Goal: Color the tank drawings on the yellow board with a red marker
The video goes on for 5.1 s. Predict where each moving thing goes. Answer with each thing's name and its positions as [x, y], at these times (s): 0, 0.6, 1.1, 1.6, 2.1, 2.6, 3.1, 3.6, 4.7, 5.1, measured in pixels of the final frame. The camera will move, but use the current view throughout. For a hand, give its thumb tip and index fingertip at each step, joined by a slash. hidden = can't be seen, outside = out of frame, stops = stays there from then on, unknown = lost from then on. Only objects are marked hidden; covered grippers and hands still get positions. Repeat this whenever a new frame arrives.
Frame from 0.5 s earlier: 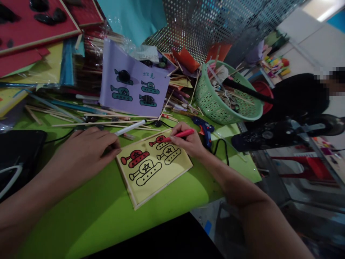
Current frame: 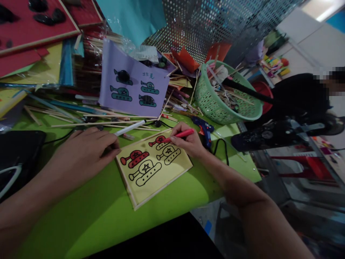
red marker: [180, 135] [185, 130] [188, 130] [187, 136] [179, 144] [178, 143] [179, 143] [178, 145] [181, 145] [181, 143]
right hand: [166, 138]/[172, 138] [174, 130]/[179, 131] [177, 132]/[180, 130] [176, 138]/[179, 135] [167, 147]/[172, 144] [165, 147]/[172, 145] [166, 146]/[171, 145] [165, 148]/[170, 147] [165, 150]/[172, 147] [169, 146]/[173, 144]

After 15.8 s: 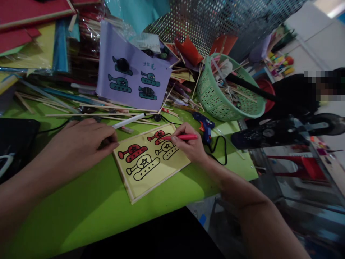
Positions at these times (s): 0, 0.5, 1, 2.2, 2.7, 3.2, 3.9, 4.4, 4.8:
right hand: [170, 137]/[174, 138] [170, 137]/[175, 138] [169, 137]/[174, 138] [172, 136]/[176, 137] [173, 135]/[178, 137] [173, 135]/[176, 137] [174, 134]/[178, 135] stops

